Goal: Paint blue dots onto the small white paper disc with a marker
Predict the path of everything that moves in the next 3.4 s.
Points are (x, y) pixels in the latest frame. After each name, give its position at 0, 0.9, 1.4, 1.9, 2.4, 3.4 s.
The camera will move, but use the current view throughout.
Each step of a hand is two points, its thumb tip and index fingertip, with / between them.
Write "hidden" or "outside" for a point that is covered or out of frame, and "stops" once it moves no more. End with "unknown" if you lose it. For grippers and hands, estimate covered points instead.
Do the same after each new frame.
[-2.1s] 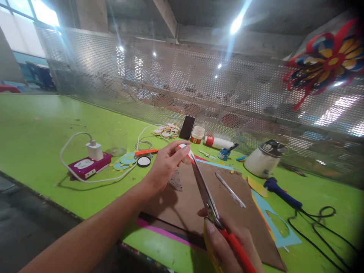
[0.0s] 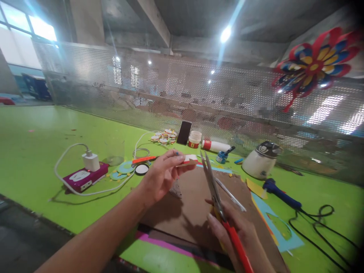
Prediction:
red and yellow handled scissors: (219, 210) (242, 193) (246, 195) (227, 210) (219, 206) (225, 209)
small white paper disc with red-edged rim: (188, 161) (213, 193) (217, 207) (190, 164) (187, 154) (190, 160)
left hand: (186, 157)/(184, 158) (217, 204)/(210, 199) (220, 223)/(226, 191) (198, 173)/(192, 152) (192, 168)/(188, 144) (194, 173)/(193, 150)
right hand: (209, 212)/(205, 203) (231, 195)/(224, 184) (228, 201)/(226, 186) (216, 209)/(216, 205) (211, 218)/(214, 198) (219, 220)/(214, 208)

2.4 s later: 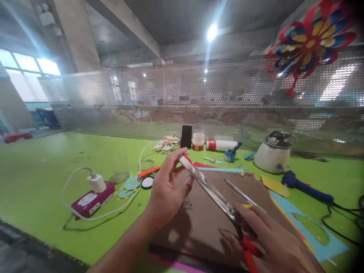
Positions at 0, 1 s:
red and yellow handled scissors: (233, 215) (241, 218)
left hand: (195, 176)/(187, 152) (198, 182)/(194, 156)
right hand: (227, 230)/(226, 207) (236, 232)/(228, 218)

